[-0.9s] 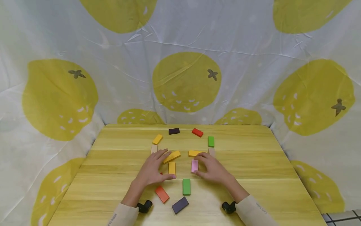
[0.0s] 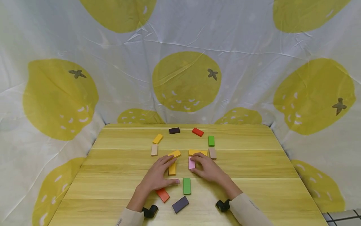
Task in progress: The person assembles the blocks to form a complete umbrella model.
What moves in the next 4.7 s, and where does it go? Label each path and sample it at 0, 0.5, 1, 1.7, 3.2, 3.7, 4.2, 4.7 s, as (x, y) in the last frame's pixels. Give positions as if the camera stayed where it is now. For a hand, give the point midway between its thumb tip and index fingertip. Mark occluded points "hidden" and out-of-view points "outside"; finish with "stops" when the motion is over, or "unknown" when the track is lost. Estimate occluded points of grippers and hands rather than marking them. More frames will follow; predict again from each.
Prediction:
pink block: (192, 164) (188, 160) (187, 158) stops
short yellow block: (172, 168) (172, 168) (172, 168) (172, 168) (184, 172) stops
right hand: (187, 165) (183, 162) (181, 160) stops

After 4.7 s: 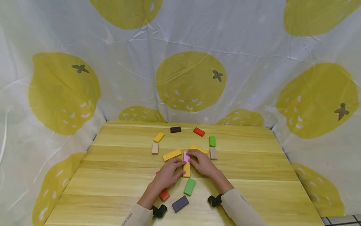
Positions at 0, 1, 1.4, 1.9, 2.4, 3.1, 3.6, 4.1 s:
right hand: (184, 157) (189, 160) (190, 170) (186, 185) (183, 184) stops

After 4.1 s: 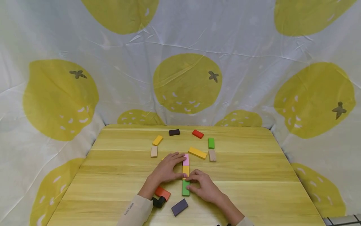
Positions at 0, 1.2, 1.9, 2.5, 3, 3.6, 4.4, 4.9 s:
right hand: (182, 185) (187, 178) (195, 158) (189, 152) (191, 152) (188, 150) (186, 156) (185, 157)

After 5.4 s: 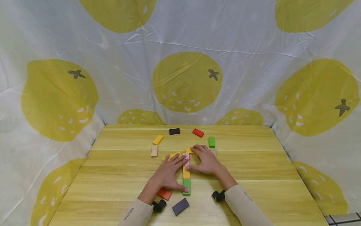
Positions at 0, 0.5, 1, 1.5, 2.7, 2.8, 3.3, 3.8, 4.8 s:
right hand: (185, 158) (185, 158) (184, 164) stops

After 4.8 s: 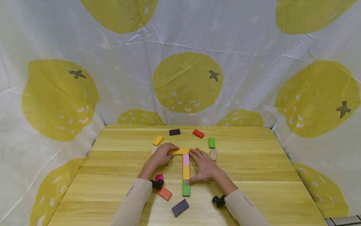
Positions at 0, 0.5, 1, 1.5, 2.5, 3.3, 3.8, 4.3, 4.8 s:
left hand: (173, 152) (173, 153) (174, 153) (179, 161) (184, 170) unknown

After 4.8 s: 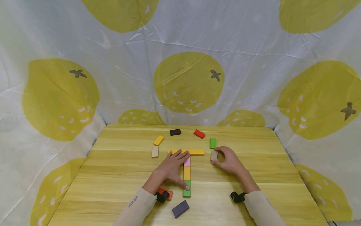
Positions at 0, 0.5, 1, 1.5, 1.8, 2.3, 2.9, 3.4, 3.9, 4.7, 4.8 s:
plain wooden block: (214, 155) (211, 151) (208, 149) stops
right hand: (210, 156) (207, 152) (204, 148) stops

